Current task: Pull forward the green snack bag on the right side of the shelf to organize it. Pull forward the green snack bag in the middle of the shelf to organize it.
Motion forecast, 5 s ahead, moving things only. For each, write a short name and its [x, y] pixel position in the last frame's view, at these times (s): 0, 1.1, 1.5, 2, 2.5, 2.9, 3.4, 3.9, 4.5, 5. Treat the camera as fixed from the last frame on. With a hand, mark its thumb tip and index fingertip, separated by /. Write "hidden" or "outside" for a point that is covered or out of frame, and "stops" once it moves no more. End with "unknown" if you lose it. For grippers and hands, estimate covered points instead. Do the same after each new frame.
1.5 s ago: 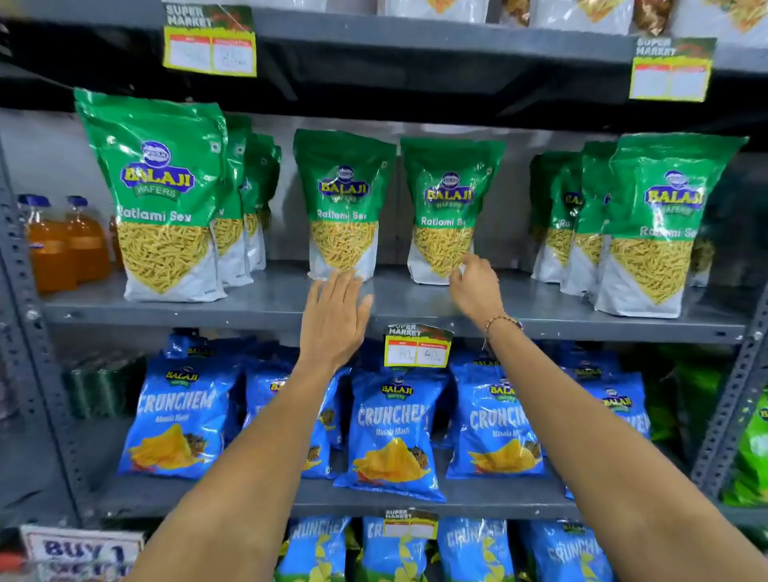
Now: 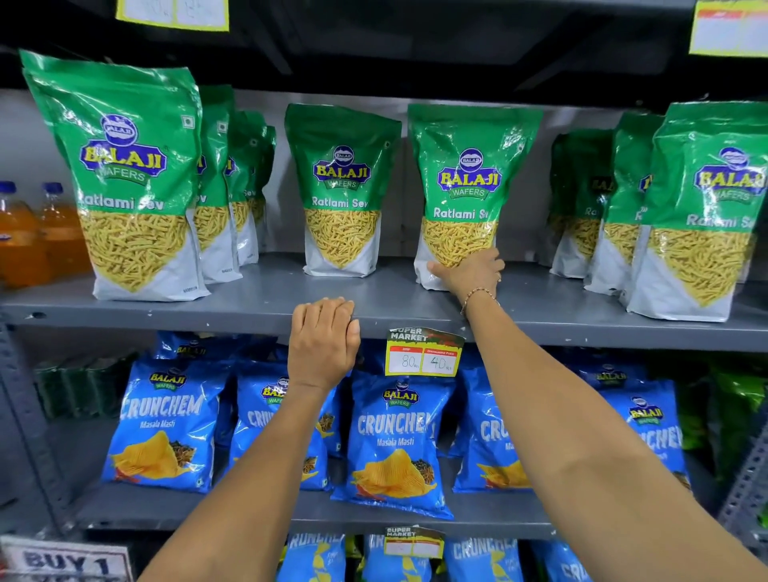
green Ratlami Sev snack bag: [466, 196] [490, 194] [493, 194] [485, 194] stops
green Ratlami Sev snack bag: [342, 190] [342, 190] [342, 190] [342, 190] [342, 190] [342, 190] [340, 189] [335, 192] [322, 184] [316, 190]
left hand: [351, 313]/[343, 305] [351, 316]/[344, 308] [352, 316]/[343, 309] [352, 317]/[344, 309] [344, 317]/[336, 308] [259, 315]/[252, 299] [252, 311]/[245, 295] [250, 312]/[243, 298] [250, 315]/[242, 302] [250, 318]/[243, 306]
right hand: [431, 263]/[486, 255] [444, 283]/[513, 274] [445, 283]/[520, 273] [441, 279]/[513, 269] [481, 244]/[504, 240] [347, 238]/[352, 245] [308, 240]/[380, 233] [304, 255]/[377, 239] [292, 262]/[360, 244] [283, 275]/[356, 258]

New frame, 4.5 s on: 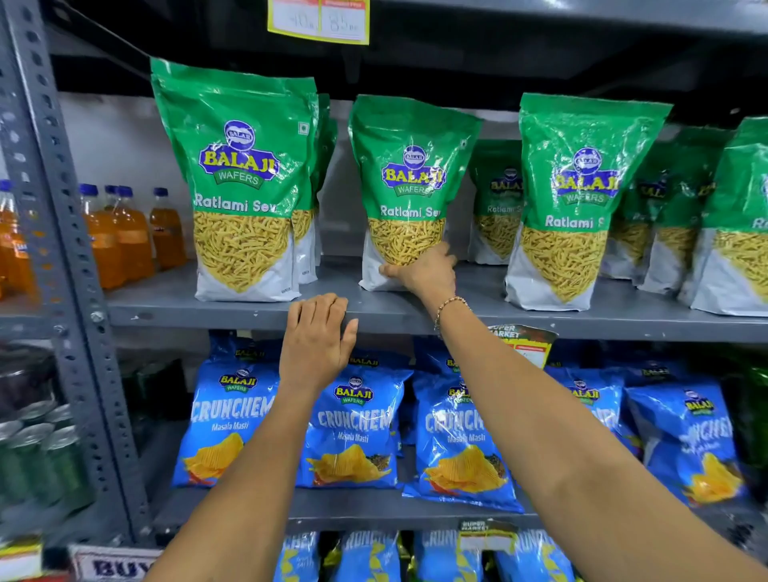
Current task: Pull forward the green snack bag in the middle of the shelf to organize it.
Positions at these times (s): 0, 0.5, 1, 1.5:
right hand: [381, 267]/[439, 250] [382, 279]/[444, 263] [384, 283]/[451, 265] [384, 282]/[450, 264]

